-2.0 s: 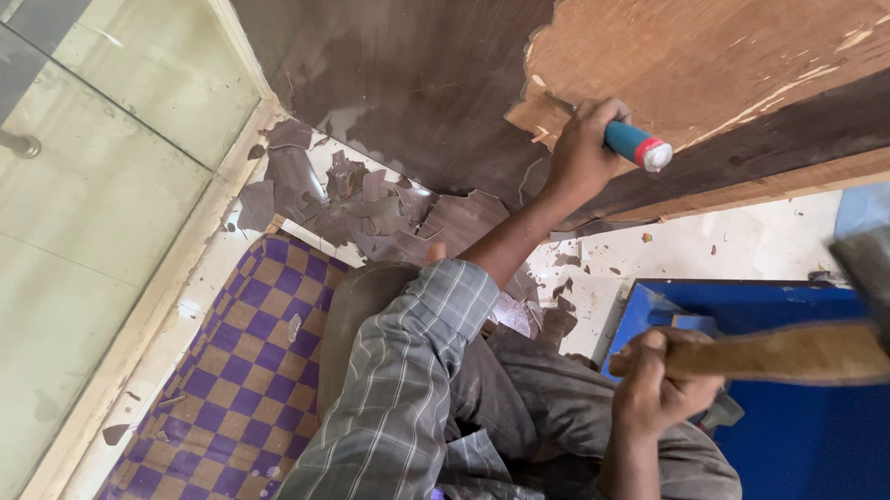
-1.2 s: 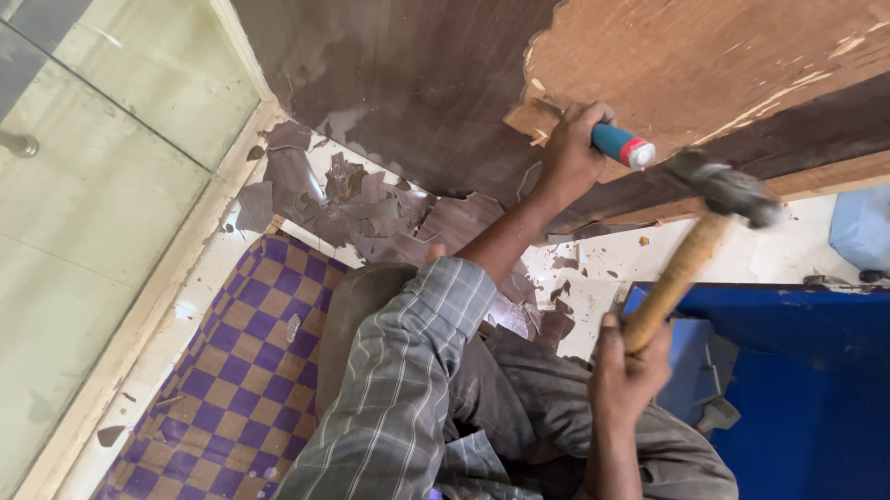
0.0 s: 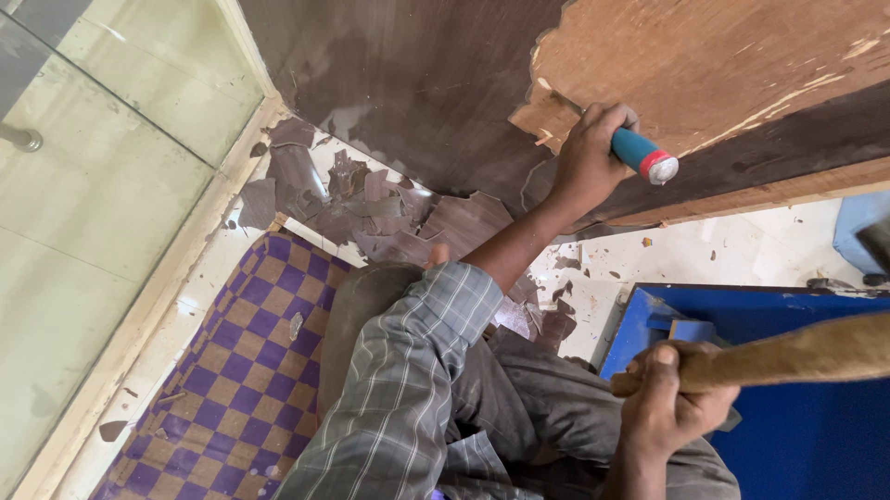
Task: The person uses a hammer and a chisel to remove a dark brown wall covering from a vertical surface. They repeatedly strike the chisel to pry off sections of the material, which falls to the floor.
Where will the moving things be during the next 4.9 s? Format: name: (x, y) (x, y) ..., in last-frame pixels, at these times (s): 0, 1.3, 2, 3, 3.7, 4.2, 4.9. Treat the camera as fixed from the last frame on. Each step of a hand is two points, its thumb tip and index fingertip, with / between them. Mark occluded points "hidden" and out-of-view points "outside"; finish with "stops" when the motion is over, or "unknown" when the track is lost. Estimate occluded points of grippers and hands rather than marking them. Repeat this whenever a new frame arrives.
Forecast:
blue-handled chisel: (619, 140) (600, 135) (629, 146) (611, 131) (613, 132) (613, 126) (608, 126)
wooden-handled ball-peen hammer: (779, 358) (647, 272) (781, 327) (683, 268) (765, 295) (815, 360) (803, 375)
left hand: (636, 157)/(630, 132) (613, 140)/(610, 125) (642, 156)/(641, 136) (616, 136)/(621, 114) (609, 136)/(622, 119) (608, 131)/(620, 115) (604, 132)/(616, 112)
right hand: (673, 343)/(679, 347) (608, 320)/(633, 324) (672, 341)/(680, 346) (620, 314)/(628, 320) (664, 327)/(672, 333) (697, 344)/(682, 355) (693, 335)/(699, 337)

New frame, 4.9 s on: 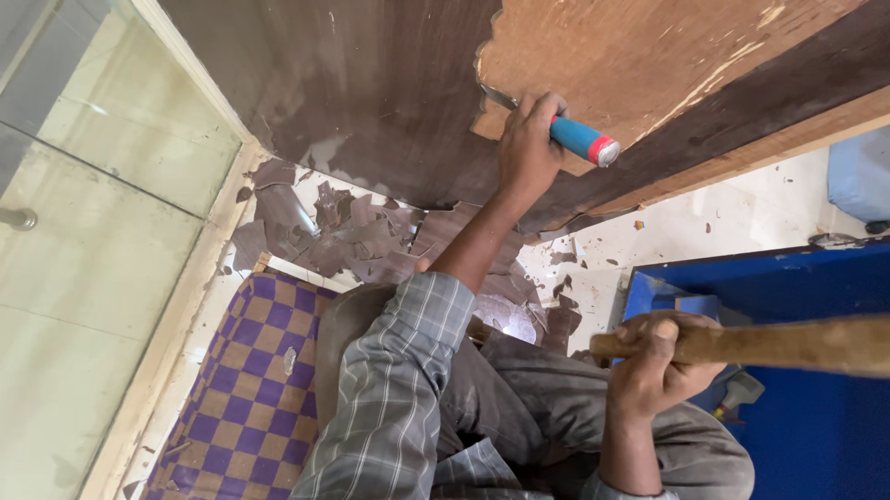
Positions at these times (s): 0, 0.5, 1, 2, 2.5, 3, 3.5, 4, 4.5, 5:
blue-handled chisel: (558, 129) (554, 130) (547, 131) (543, 132) (539, 129) (528, 126) (525, 158) (516, 183) (472, 206) (524, 209)
wooden-handled ball-peen hammer: (772, 344) (728, 275) (653, 252) (651, 266) (730, 292) (679, 255) (606, 269) (574, 293) (579, 304) (577, 304)
left hand: (556, 135)/(561, 115) (551, 136)/(558, 117) (547, 132)/(552, 115) (545, 135)/(549, 119) (539, 135)/(543, 116) (531, 130)/(532, 115) (526, 164)/(529, 146) (531, 194)/(528, 185) (481, 216)/(457, 200) (517, 219)/(523, 196)
right hand: (664, 320)/(670, 321) (634, 306)/(639, 311) (600, 301)/(607, 306) (584, 295)/(588, 311) (612, 298)/(623, 302) (597, 299)/(612, 302) (571, 309)/(579, 315) (552, 323)/(555, 326) stops

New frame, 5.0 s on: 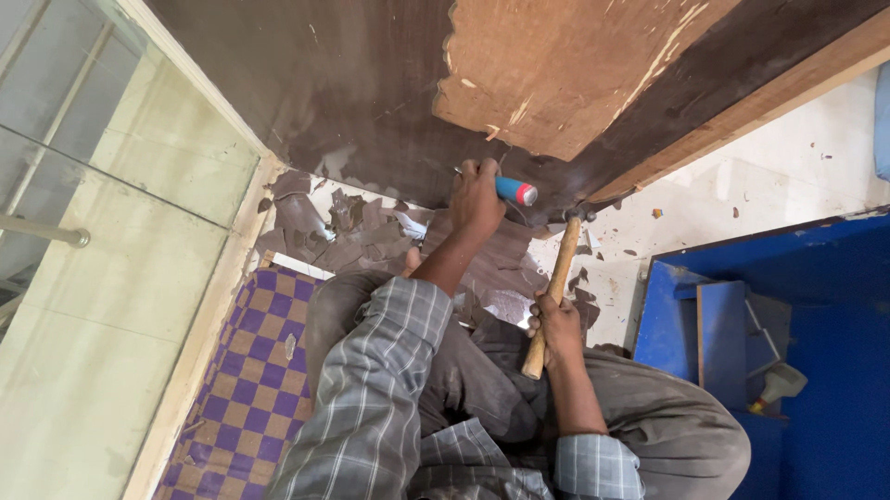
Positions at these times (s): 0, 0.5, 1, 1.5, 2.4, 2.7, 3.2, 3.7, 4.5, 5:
blue-handled chisel: (499, 186) (533, 187) (504, 154) (541, 166) (510, 130) (528, 132) (546, 115) (578, 69) (600, 25) outside
wooden-handled ball-peen hammer: (559, 275) (551, 279) (543, 278) (542, 276) (549, 281) (556, 269) (561, 262) (577, 242) (663, 225) (844, 164)
left hand: (494, 196)/(497, 173) (549, 211)/(543, 182) (521, 162)/(508, 143) (557, 189)/(553, 161) (533, 134)/(516, 125) (548, 143)/(533, 121) (547, 135)/(566, 112) (584, 95)/(603, 76) (594, 61)/(631, 21) outside
right hand: (538, 292)/(541, 297) (533, 291)/(534, 295) (526, 292)/(530, 298) (525, 293)/(528, 299) (530, 294)/(532, 302) (533, 287)/(535, 294) (536, 278)/(536, 290) (541, 273)/(548, 275) (593, 260)/(598, 267) (720, 231)/(721, 217)

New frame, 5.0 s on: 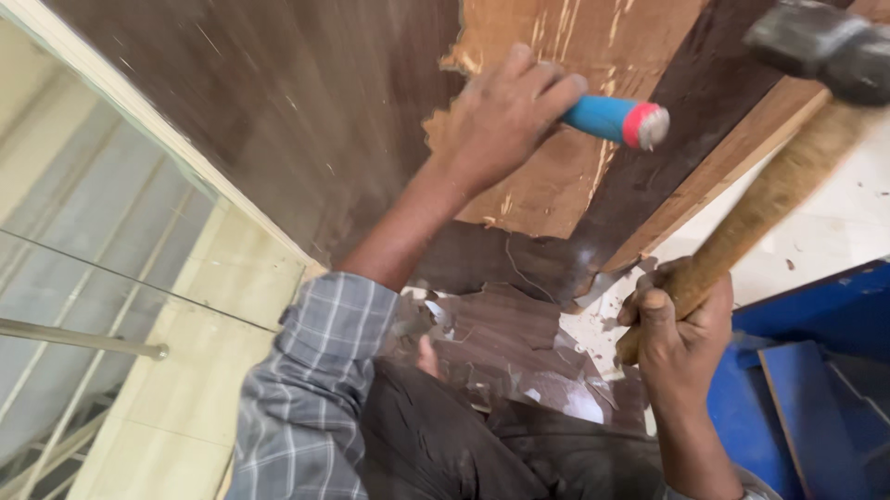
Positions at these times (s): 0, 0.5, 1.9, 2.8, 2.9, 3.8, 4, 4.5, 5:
blue-handled chisel: (570, 110) (603, 134) (588, 113) (588, 115) (582, 112) (577, 137) (579, 133) (581, 127) (585, 119)
wooden-handled ball-peen hammer: (751, 219) (769, 251) (669, 271) (756, 331) (640, 271) (765, 289) (770, 291) (653, 283) (736, 321)
left hand: (557, 117)/(576, 86) (587, 137)/(623, 112) (566, 123)/(603, 95) (565, 125)/(600, 98) (558, 115)/(590, 92) (561, 145)/(596, 121) (562, 142)/(598, 116) (566, 136)/(600, 109) (571, 127)/(600, 104)
right hand: (652, 296)/(670, 282) (664, 316)/(672, 313) (616, 314)/(622, 318) (622, 327)/(628, 329) (587, 314)/(594, 314) (659, 328)/(668, 328) (661, 331)/(671, 331) (593, 329)/(599, 332) (618, 331)/(624, 334)

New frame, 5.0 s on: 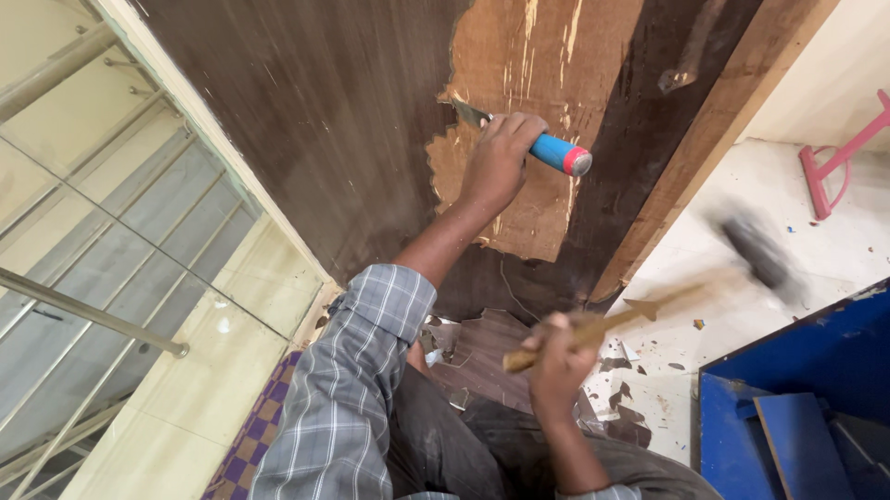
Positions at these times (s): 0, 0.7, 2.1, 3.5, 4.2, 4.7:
blue-handled chisel: (530, 140) (518, 165) (520, 132) (524, 121) (495, 170) (512, 149)
wooden-handled ball-peen hammer: (654, 304) (702, 292) (578, 269) (704, 310) (686, 281) (656, 273)
left hand: (520, 147)/(540, 128) (509, 171)/(532, 154) (514, 140)/(533, 118) (514, 133)/(533, 111) (485, 179)/(504, 158) (501, 158)/(521, 138)
right hand: (557, 313)/(563, 318) (599, 315)/(612, 321) (541, 310)/(550, 309) (584, 312)/(593, 316) (588, 313)/(604, 315) (572, 312)/(583, 316)

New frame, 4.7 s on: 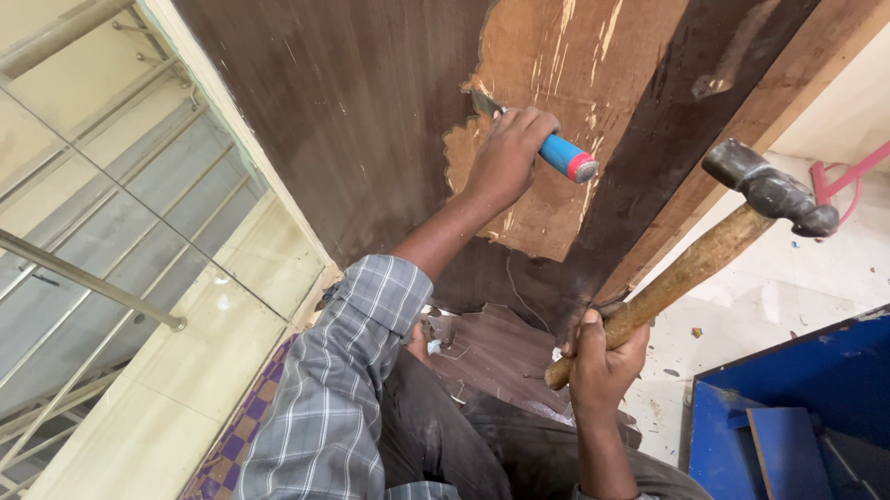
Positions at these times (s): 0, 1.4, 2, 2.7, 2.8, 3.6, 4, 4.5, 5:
blue-handled chisel: (540, 142) (546, 132) (547, 129) (541, 129) (515, 126) (550, 163) (550, 155) (556, 146) (530, 166)
wooden-handled ball-peen hammer: (681, 278) (634, 261) (699, 284) (630, 271) (587, 261) (650, 265) (649, 265) (628, 276) (715, 302)
left hand: (527, 150)/(550, 130) (536, 140)/(557, 121) (537, 136)/(558, 116) (527, 139)/(548, 119) (504, 136)/(529, 113) (542, 168)/(566, 150) (539, 161)/(563, 141) (544, 153)/(569, 132) (520, 172)/(544, 153)
right hand: (591, 311)/(602, 316) (571, 311)/(581, 312) (596, 310)/(608, 314) (570, 305)/(580, 305) (549, 306)/(560, 305) (585, 307)/(593, 308) (583, 307)/(593, 307) (560, 310)/(569, 310) (607, 319)/(620, 324)

